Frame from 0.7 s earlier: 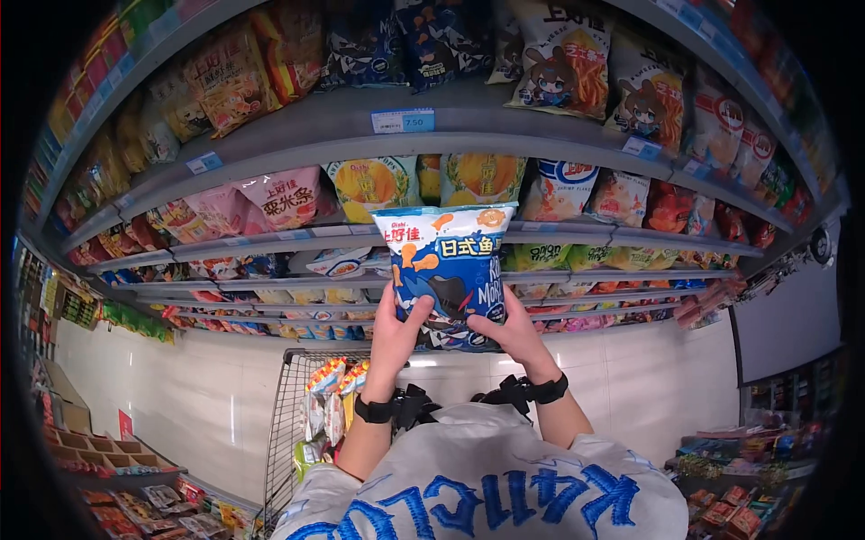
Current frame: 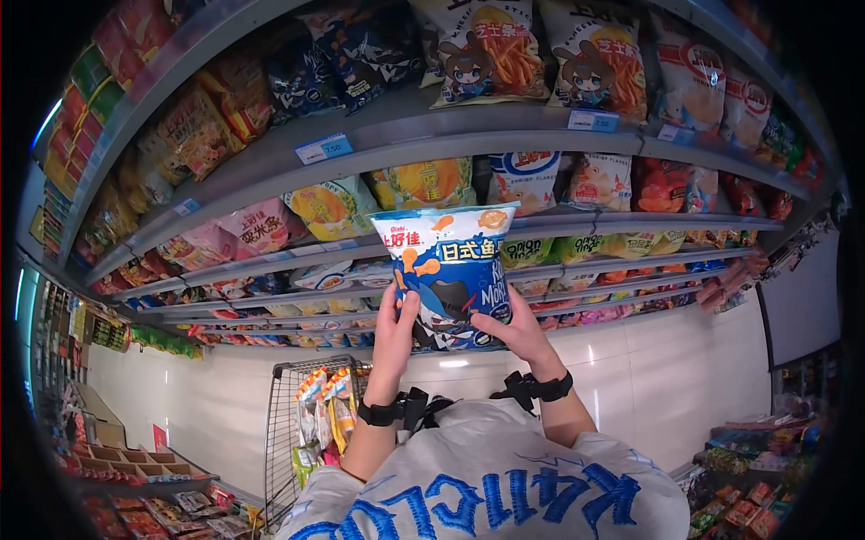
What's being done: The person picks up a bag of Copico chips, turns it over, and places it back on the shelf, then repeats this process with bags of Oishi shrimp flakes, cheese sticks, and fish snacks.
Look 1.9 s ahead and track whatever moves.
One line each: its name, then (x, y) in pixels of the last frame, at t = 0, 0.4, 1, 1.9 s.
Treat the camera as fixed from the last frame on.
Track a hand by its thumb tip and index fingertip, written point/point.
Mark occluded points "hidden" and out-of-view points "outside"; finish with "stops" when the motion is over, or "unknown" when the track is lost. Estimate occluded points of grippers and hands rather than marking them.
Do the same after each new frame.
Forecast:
blue and white Oishi fish snack bag: (450, 275) (464, 263) (394, 284) (352, 272)
left hand: (412, 292)/(412, 278) (456, 324)/(431, 291) (366, 318)/(378, 298) (359, 319)/(354, 292)
right hand: (473, 319)/(476, 285) (493, 323)/(499, 271) (435, 310)/(438, 272) (383, 342)/(401, 284)

